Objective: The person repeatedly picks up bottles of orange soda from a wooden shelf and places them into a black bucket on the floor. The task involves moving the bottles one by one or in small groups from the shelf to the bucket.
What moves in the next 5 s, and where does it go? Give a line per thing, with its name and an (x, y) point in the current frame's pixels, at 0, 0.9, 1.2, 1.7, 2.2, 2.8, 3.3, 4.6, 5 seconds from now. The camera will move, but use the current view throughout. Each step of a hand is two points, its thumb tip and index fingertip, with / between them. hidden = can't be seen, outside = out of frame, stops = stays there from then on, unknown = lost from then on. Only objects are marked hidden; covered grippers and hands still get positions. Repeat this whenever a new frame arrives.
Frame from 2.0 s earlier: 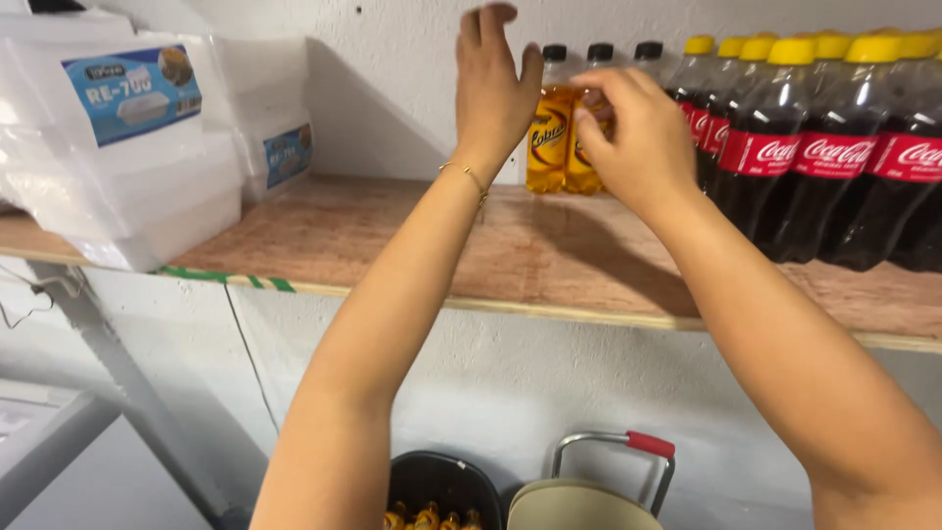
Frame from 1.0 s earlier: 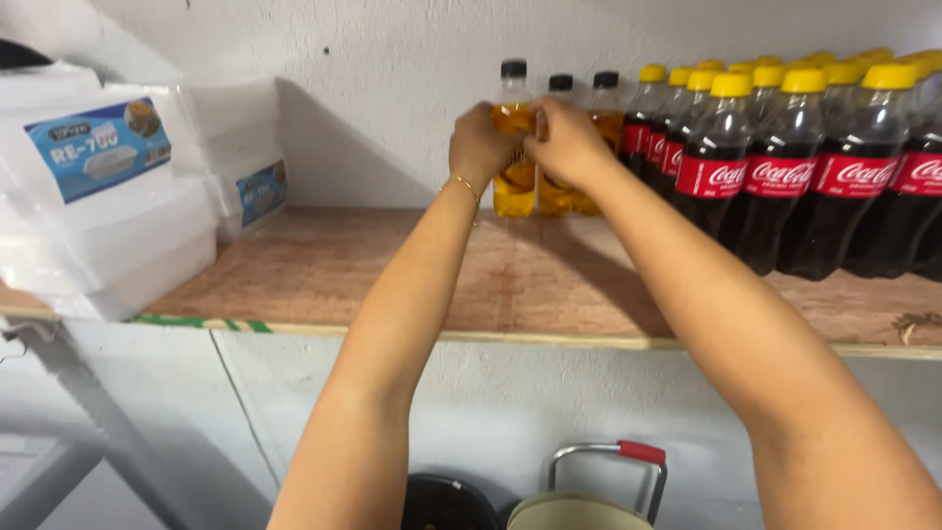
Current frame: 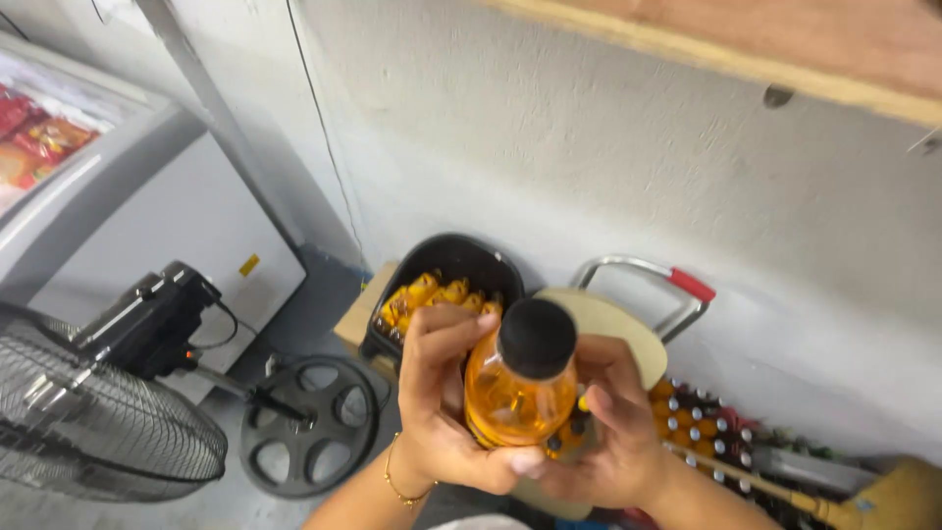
orange soda bottle with black cap: (521, 390) (485, 353) (463, 316) (465, 294) (467, 289) (431, 281) stops
left hand: (540, 449)/(487, 323) (464, 358)/(462, 358) (442, 328)/(431, 314) (440, 292)/(435, 288) (445, 301)/(436, 281) (436, 264)/(427, 244) (436, 206)/(447, 180) outside outside
right hand: (529, 465)/(589, 398) (472, 359)/(488, 348) (449, 305)/(470, 307) (448, 281)/(469, 286) (448, 301)/(456, 289) (435, 260)/(431, 250) (457, 221)/(451, 209) outside outside

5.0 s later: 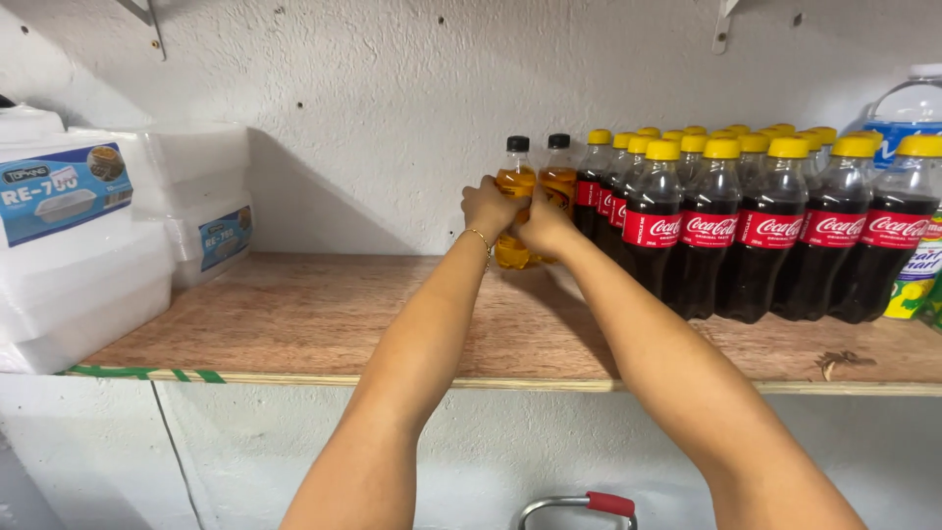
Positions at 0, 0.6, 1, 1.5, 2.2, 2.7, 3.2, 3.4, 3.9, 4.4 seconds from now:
orange soda bottle with black cap: (515, 206) (498, 200) (476, 410) outside outside outside outside outside outside outside
left hand: (534, 203)/(493, 190) (510, 169)/(465, 165) (470, 361)/(432, 321) outside outside outside outside outside outside outside/(382, 510)
right hand: (511, 226)/(534, 185) (500, 220)/(521, 159) (468, 438)/(505, 317) outside outside outside outside outside outside (417, 523)/(420, 498)

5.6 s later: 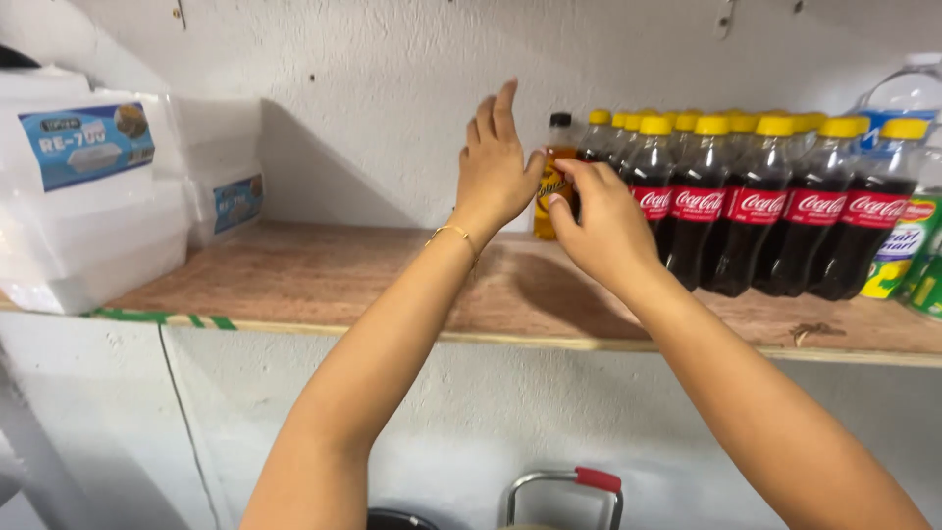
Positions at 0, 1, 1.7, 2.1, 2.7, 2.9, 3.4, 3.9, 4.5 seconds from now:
orange soda bottle with black cap: (555, 181) (560, 183) (507, 179) (460, 295) outside outside outside outside (407, 522)
left hand: (539, 154)/(506, 85) (574, 175)/(538, 183) (530, 191)/(496, 170) (500, 284)/(466, 275) outside outside outside outside outside
right hand: (559, 201)/(561, 165) (515, 205)/(580, 177) (515, 208)/(534, 130) (476, 301)/(500, 264) outside/(441, 519) outside outside outside outside

